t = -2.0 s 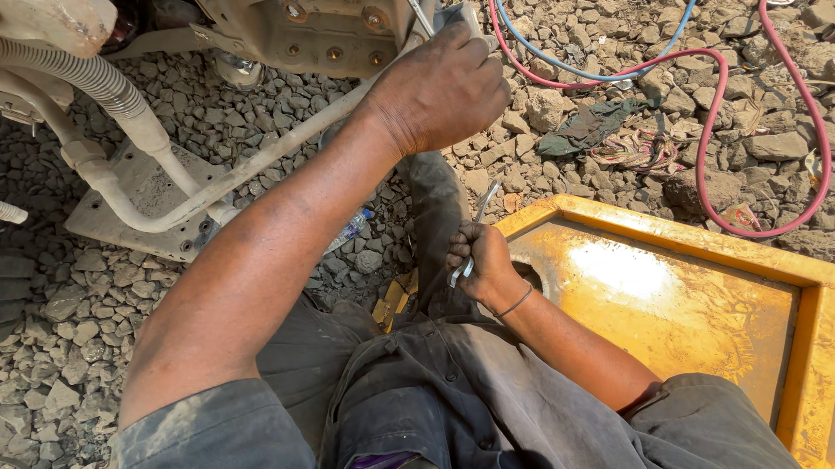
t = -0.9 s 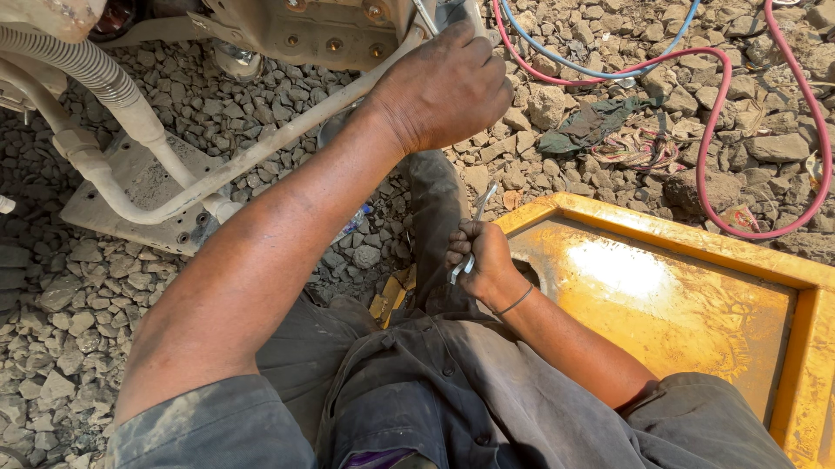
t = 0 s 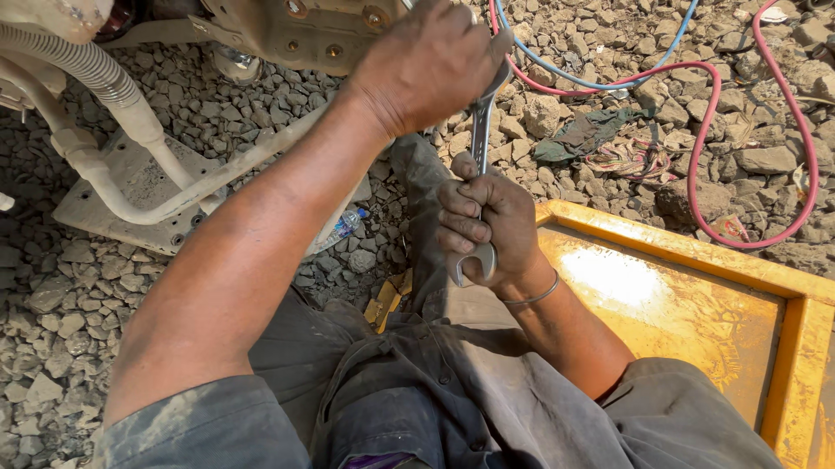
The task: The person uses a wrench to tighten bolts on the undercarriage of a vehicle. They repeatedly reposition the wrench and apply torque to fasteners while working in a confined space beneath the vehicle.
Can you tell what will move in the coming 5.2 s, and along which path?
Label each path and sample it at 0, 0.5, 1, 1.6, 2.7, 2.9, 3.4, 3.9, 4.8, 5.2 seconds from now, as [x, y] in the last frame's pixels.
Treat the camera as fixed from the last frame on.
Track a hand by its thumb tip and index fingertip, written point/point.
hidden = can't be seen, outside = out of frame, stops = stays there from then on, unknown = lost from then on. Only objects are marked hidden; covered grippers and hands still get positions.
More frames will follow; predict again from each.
silver open-end wrench: [480, 163] [490, 218] [478, 226] [474, 230] [506, 240] [488, 249] [519, 214] [472, 189] [490, 157] [507, 188]
long screwdriver with green handle: [417, 16] [443, 51] [428, 36] [431, 42] [432, 39] [423, 42] [412, 40] [408, 37] [437, 23] [446, 29]
left hand: [478, 55]/[477, 40] [486, 118]/[475, 115] [476, 93]/[466, 91] [474, 104]/[466, 95] [477, 102]/[464, 98] [472, 111]/[463, 105] [461, 106]/[464, 99] [458, 105]/[456, 104] [481, 92]/[470, 91] [491, 96]/[475, 96]
right hand: [479, 200]/[488, 186] [477, 219]/[484, 214] [463, 232]/[474, 230] [461, 237]/[470, 233] [496, 234]/[499, 238] [477, 244]/[482, 247] [497, 230]/[497, 221] [455, 192]/[459, 196] [471, 168]/[477, 174] [482, 191]/[493, 195]

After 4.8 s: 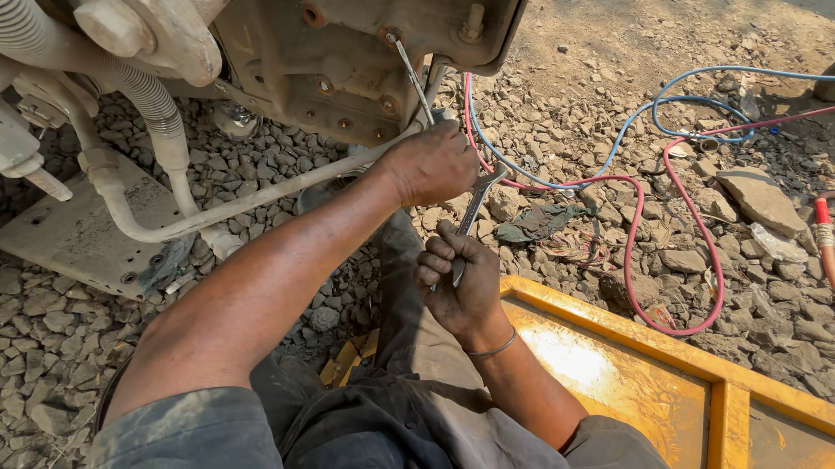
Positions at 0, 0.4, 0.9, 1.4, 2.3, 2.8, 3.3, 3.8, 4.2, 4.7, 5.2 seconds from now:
silver open-end wrench: [466, 225] [476, 257] [468, 263] [462, 267] [493, 262] [464, 254] [454, 274] [458, 276] [469, 229] [459, 215] [469, 257]
long screwdriver with green handle: [429, 116] [437, 121] [434, 120] [433, 122] [431, 119] [433, 122] [436, 121] [434, 121] [431, 119] [423, 105] [447, 124]
left hand: [460, 173]/[451, 171] [469, 177]/[455, 176] [468, 175]/[455, 173] [467, 178]/[451, 176] [463, 171]/[449, 169] [467, 171]/[456, 166] [470, 170]/[458, 166] [467, 170]/[454, 166] [462, 167]/[449, 165] [465, 139]/[463, 132] [500, 174]/[503, 162]
right hand: [449, 233]/[454, 239] [455, 257]/[464, 261] [446, 267]/[454, 274] [440, 272]/[449, 280] [475, 252]/[481, 259] [441, 265]/[448, 262] [434, 286]/[443, 287] [439, 285]/[449, 290] [454, 254]/[459, 251] [446, 253]/[449, 246] [444, 276]/[449, 268]

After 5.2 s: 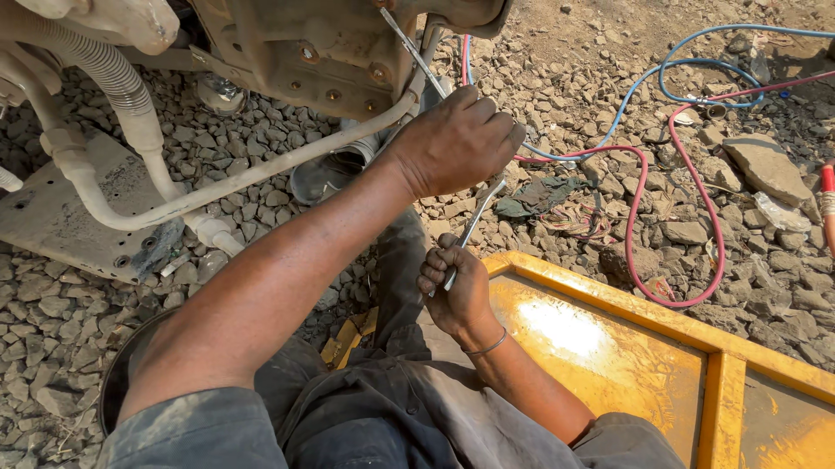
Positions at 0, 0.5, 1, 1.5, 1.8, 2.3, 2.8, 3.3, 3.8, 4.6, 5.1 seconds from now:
silver open-end wrench: [467, 234] [461, 242] [461, 243] [459, 244] [459, 243] [447, 247] [451, 239] [461, 244] stops
long screwdriver with green handle: [442, 94] [450, 85] [449, 83] [448, 82] [444, 77] [409, 76] [434, 106] [455, 93] [440, 76] [444, 79] [455, 87]
left hand: [499, 147]/[502, 135] [512, 132]/[517, 120] [511, 128]/[520, 115] [512, 130]/[523, 112] [510, 125]/[517, 113] [478, 114]/[491, 100] [491, 156]/[498, 148] [524, 146]/[504, 143] [511, 122]/[508, 126] [520, 126]/[514, 129] [531, 137]/[519, 135]
right hand: [442, 254]/[447, 246] [437, 261]/[441, 250] [435, 266]/[438, 254] [434, 268]/[435, 258] [431, 269]/[434, 259] [421, 269]/[425, 258] [420, 265]/[424, 259] [434, 269]/[438, 260] stops

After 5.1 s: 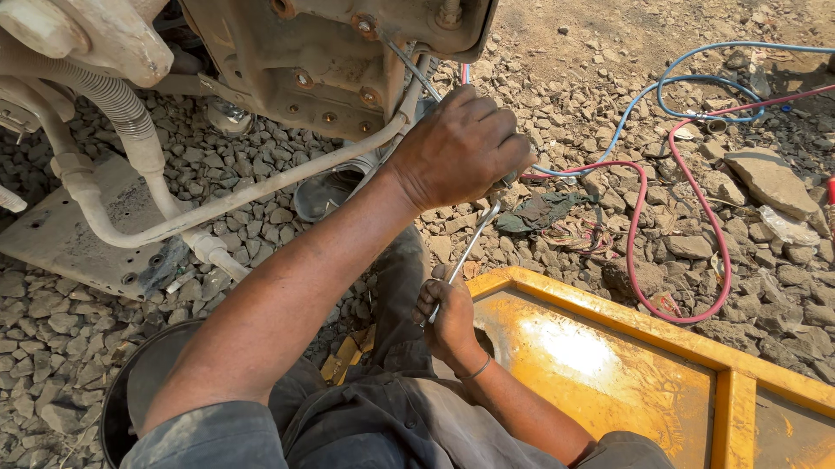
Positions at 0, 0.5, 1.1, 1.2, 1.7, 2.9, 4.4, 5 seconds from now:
silver open-end wrench: [461, 262] [461, 263] [461, 262] [461, 262] [644, 281] [495, 251] [506, 239] [499, 242]
right hand: [432, 287]/[434, 278] [430, 289]/[434, 283] [430, 290]/[434, 284] [430, 290]/[435, 284] [540, 261]/[557, 251] [441, 275]/[440, 269] [453, 256]/[453, 253] [447, 260]/[447, 260]

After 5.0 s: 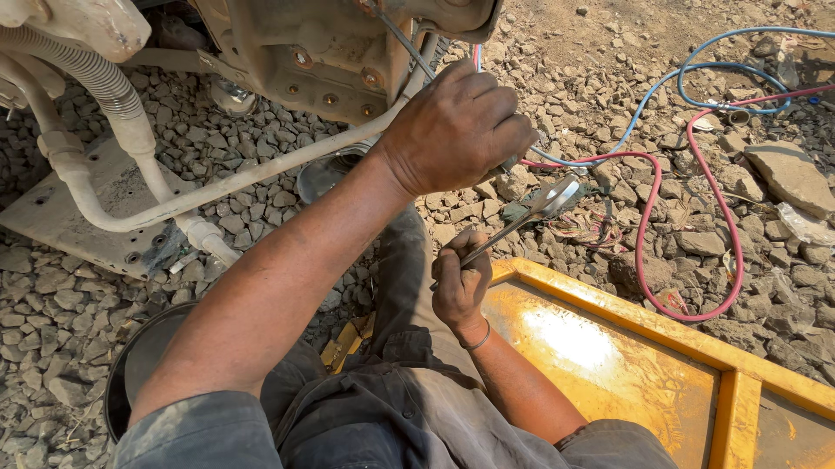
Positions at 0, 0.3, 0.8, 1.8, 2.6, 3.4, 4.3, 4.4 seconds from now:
silver open-end wrench: [504, 233] [500, 233] [499, 233] [500, 235] [584, 236] [516, 239] [530, 233] [633, 257]
right hand: [450, 249]/[450, 250] [448, 251]/[449, 248] [448, 253]/[448, 249] [448, 254]/[451, 249] [504, 245]/[517, 237] [454, 242]/[456, 241] [469, 243]/[475, 239] [533, 239]/[552, 233]

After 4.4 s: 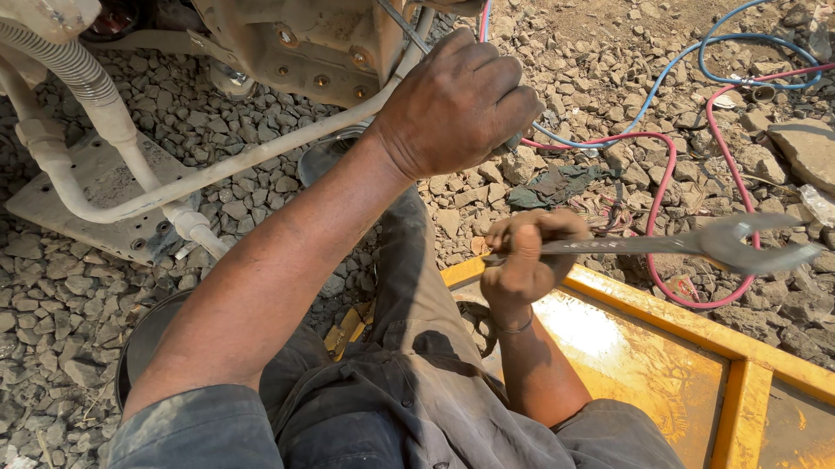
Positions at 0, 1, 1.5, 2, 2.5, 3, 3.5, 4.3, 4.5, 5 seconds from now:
silver open-end wrench: [639, 246] [509, 217] [536, 218] [500, 167] [490, 212] [503, 209] [523, 201] [585, 203] [558, 199] [555, 201]
long screwdriver with green handle: [436, 61] [430, 63] [432, 62] [433, 54] [427, 70] [444, 32] [451, 36] [399, 70] [423, 59] [472, 2]
left hand: [517, 103]/[509, 108] [515, 118]/[506, 117] [519, 109]/[513, 108] [516, 94]/[510, 88] [518, 123]/[518, 121] [557, 85]/[547, 66] [554, 74]/[550, 66] [493, 89]/[491, 76] [518, 87]/[517, 77] [589, 47]/[576, 25]
right hand: [534, 227]/[554, 221] [452, 235]/[455, 229] [469, 227]/[480, 220] [479, 215]/[481, 218] [439, 232]/[440, 229] [453, 233]/[455, 229] [465, 228]/[470, 220] [490, 216]/[499, 214] [480, 215]/[489, 214] [485, 221]/[493, 218]

